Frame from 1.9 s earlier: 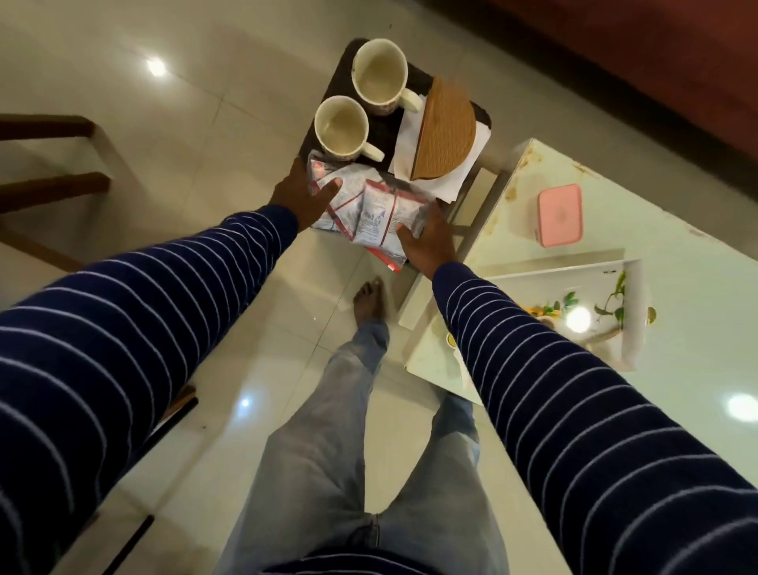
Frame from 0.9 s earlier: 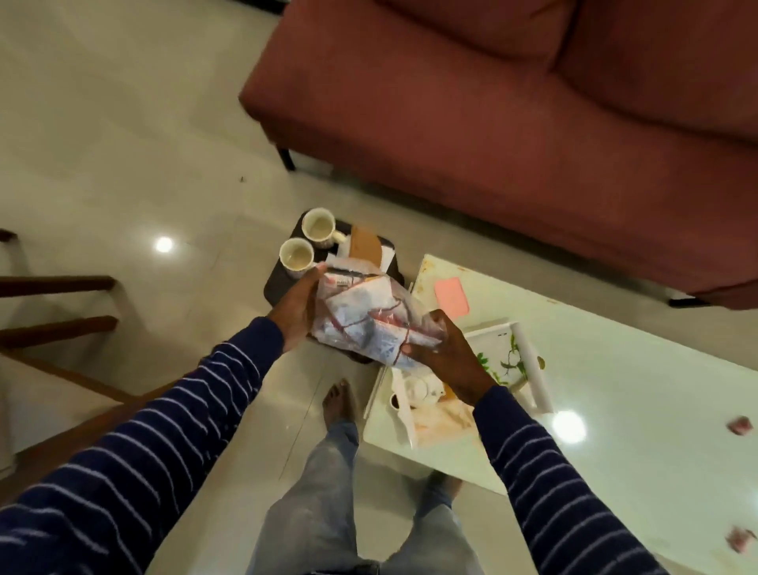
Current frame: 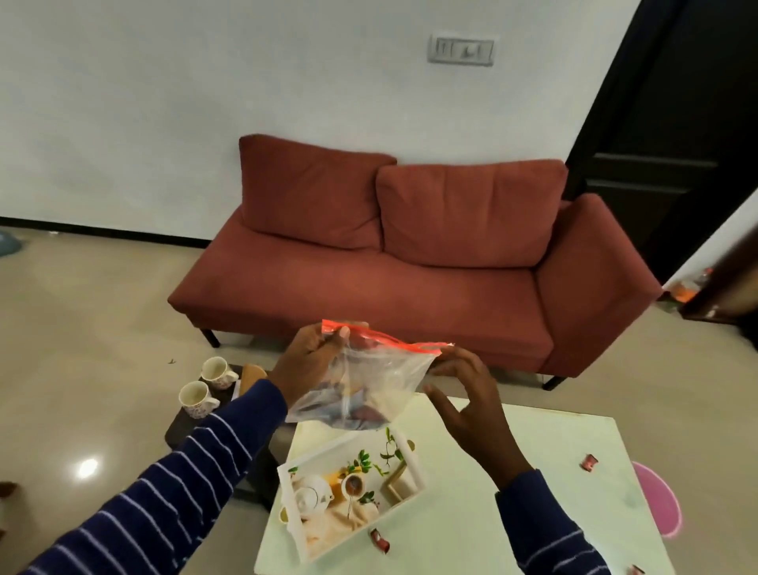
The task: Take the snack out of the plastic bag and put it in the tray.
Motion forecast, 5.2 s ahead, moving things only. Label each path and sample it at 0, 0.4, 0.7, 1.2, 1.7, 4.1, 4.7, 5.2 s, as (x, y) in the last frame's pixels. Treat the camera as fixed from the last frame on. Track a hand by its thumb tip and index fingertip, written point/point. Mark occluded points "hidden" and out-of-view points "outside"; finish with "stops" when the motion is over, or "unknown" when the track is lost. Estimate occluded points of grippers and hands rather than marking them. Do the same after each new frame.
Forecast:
clear plastic bag with red zip: (365, 377) (351, 388) (363, 411) (472, 423) (463, 433) (447, 470) (442, 471) (431, 465)
left hand: (347, 327)/(366, 327) (340, 320)/(362, 310) (343, 305)/(335, 307) (435, 349)/(406, 331) (439, 368)/(427, 322) (422, 400)/(430, 375) (437, 418)/(450, 386) (408, 408)/(421, 381)
right hand: (427, 388)/(433, 374) (374, 335)/(381, 353) (383, 349)/(395, 361) (447, 350)/(484, 362) (490, 355)/(512, 355) unknown

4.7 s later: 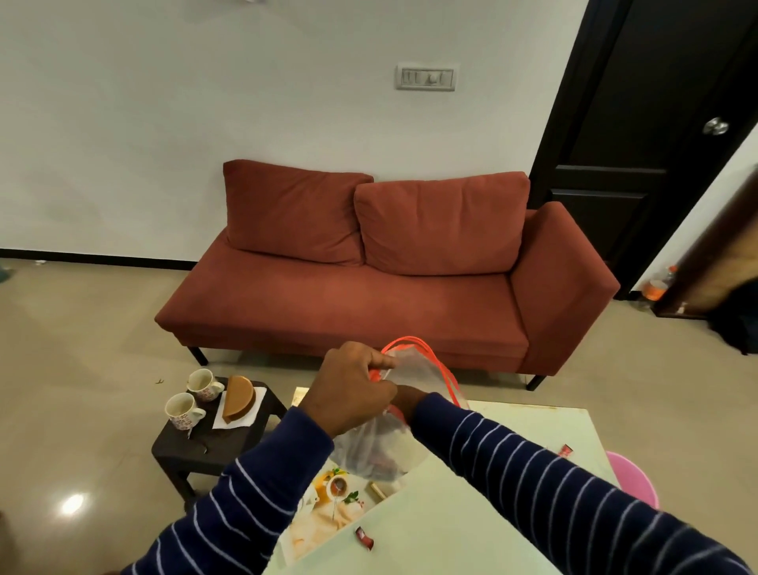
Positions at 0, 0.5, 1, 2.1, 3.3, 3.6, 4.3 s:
clear plastic bag with red zip: (388, 427) (380, 424) (367, 424) (342, 435) (304, 468) (315, 461) (309, 460)
salted peanuts packet: hidden hidden (369, 386) (355, 360) (371, 439) (366, 435) (363, 430)
red and yellow aloo bhujia packet: hidden hidden hidden hidden (304, 468) (310, 463) (320, 495)
left hand: (385, 383)/(398, 358) (361, 378)/(374, 355) (347, 374)/(354, 347) (326, 379)/(333, 380) (271, 488)/(282, 462) (289, 476)/(300, 450) (321, 474)/(323, 467)

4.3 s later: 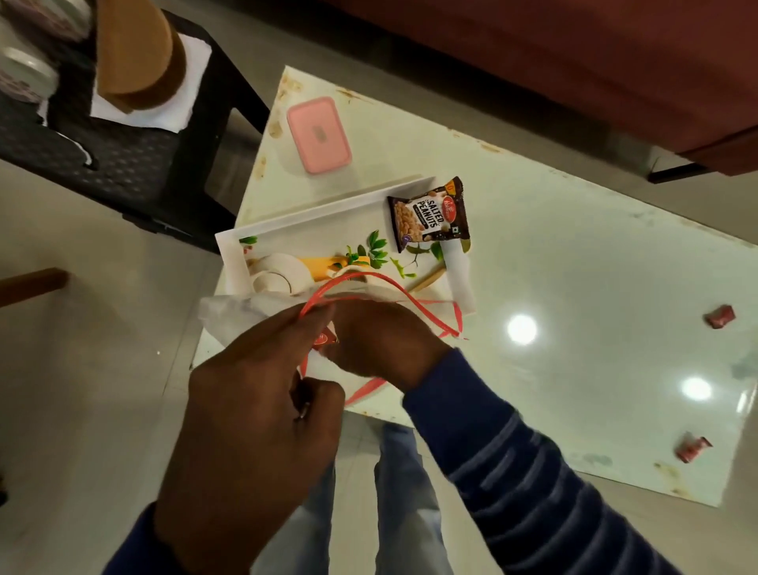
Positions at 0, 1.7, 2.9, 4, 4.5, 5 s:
clear plastic bag with red zip: (302, 314) (344, 316) (332, 331) (339, 340) (309, 330) (300, 335)
red and yellow aloo bhujia packet: (323, 339) (479, 318) (428, 258) (450, 273) stops
left hand: (335, 374)/(341, 336) (291, 359)/(304, 288) (264, 370)/(280, 299) (367, 446)/(394, 379) (357, 410)/(343, 336) (335, 421)/(337, 343)
right hand: (322, 325)/(320, 302) (522, 323)/(506, 311) (425, 304)/(412, 276) unknown

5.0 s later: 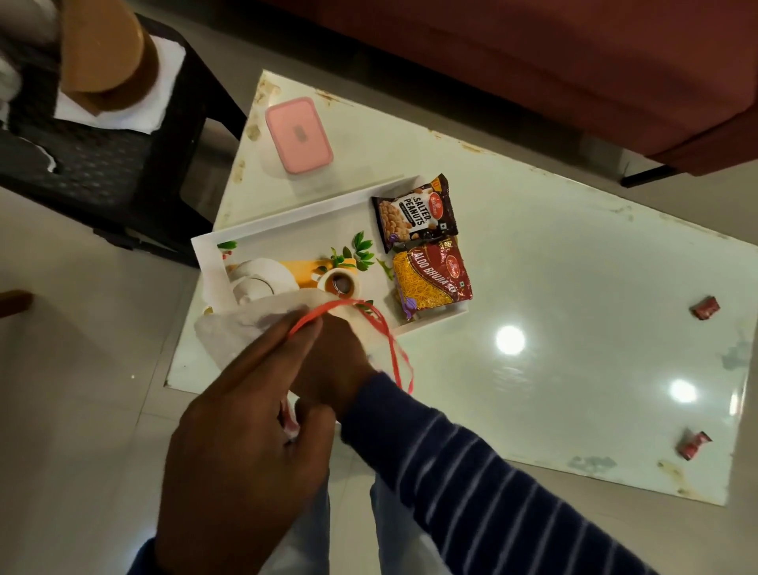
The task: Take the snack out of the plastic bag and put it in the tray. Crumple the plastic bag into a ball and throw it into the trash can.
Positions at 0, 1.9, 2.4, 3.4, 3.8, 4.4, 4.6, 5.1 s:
clear plastic bag with red zip: (284, 328) (305, 364) (320, 355) outside outside hidden hidden outside
red and yellow aloo bhujia packet: hidden (393, 280) (392, 264) (400, 263) stops
left hand: (325, 421)/(325, 337) (225, 421)/(216, 333) (221, 436)/(237, 343) unknown
right hand: (293, 346)/(288, 330) (444, 308)/(410, 299) (430, 289)/(414, 270) unknown

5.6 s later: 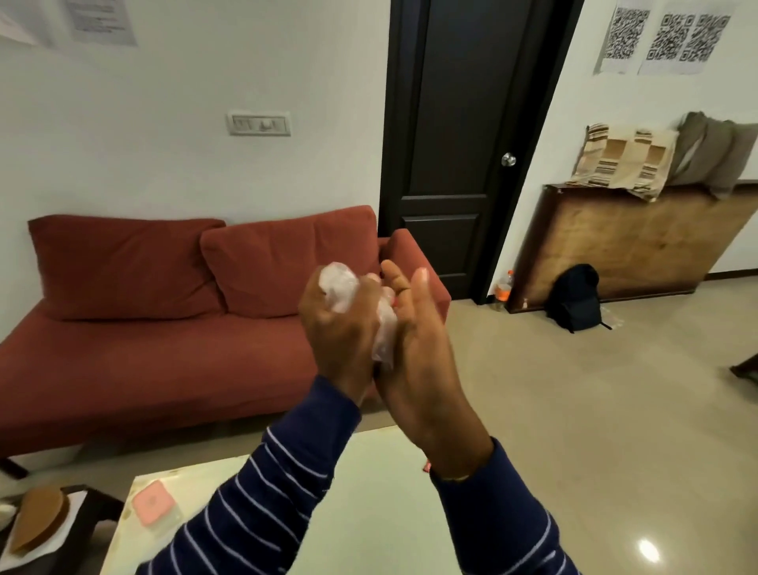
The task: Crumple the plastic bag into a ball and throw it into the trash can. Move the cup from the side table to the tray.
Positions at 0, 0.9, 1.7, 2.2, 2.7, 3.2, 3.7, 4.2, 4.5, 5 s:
clear plastic bag with red zip: (361, 308) (436, 321) (516, 400) (490, 475) (469, 497) (469, 497) hidden hidden hidden hidden
left hand: (374, 280)/(364, 284) (410, 279)/(405, 261) (576, 352)/(550, 319) (559, 412)/(534, 377) (552, 422)/(523, 388) (487, 410)/(461, 375) (319, 479)/(262, 450) (196, 514)/(105, 503) (129, 556)/(14, 551) outside
right hand: (413, 272)/(379, 268) (393, 312)/(378, 309) (574, 354)/(566, 345) (548, 420)/(548, 417) (537, 433)/(537, 444) (510, 425)/(506, 419) (398, 420)/(397, 389) (283, 423)/(288, 361) (222, 447)/(226, 379) (16, 538)/(34, 460)

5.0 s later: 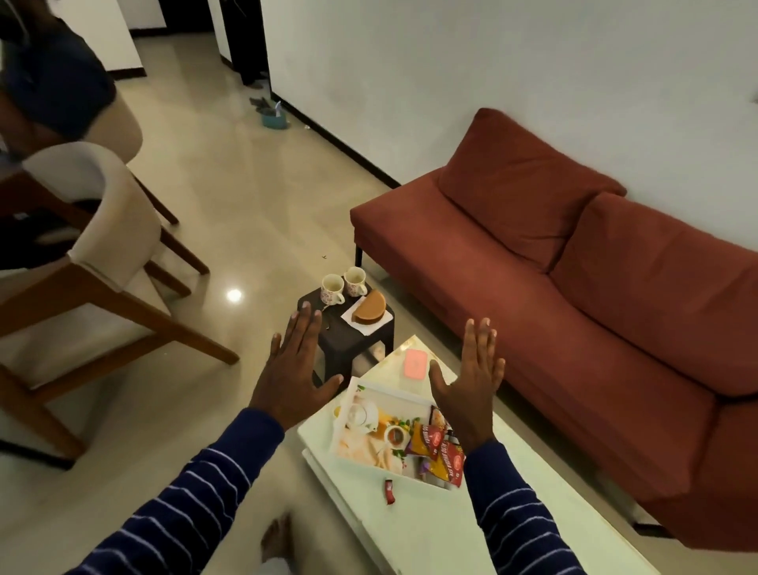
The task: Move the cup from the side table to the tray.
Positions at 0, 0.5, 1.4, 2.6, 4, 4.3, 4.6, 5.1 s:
white patterned mug: (332, 289) (332, 289) (332, 289) (360, 381) (370, 353) stops
left hand: (342, 375)/(316, 313) (313, 310)/(295, 258) (321, 279)/(325, 261) (345, 390)/(368, 376) (346, 331)/(356, 315) (345, 287)/(350, 261) (345, 289)/(358, 265) (357, 287)/(365, 269)
right hand: (432, 359)/(471, 321) (380, 301)/(407, 265) (342, 290)/(347, 290) (354, 394)/(351, 394) (369, 349)/(385, 349) (364, 300)/(376, 297) (361, 287)/(367, 284) (367, 289)/(369, 287)

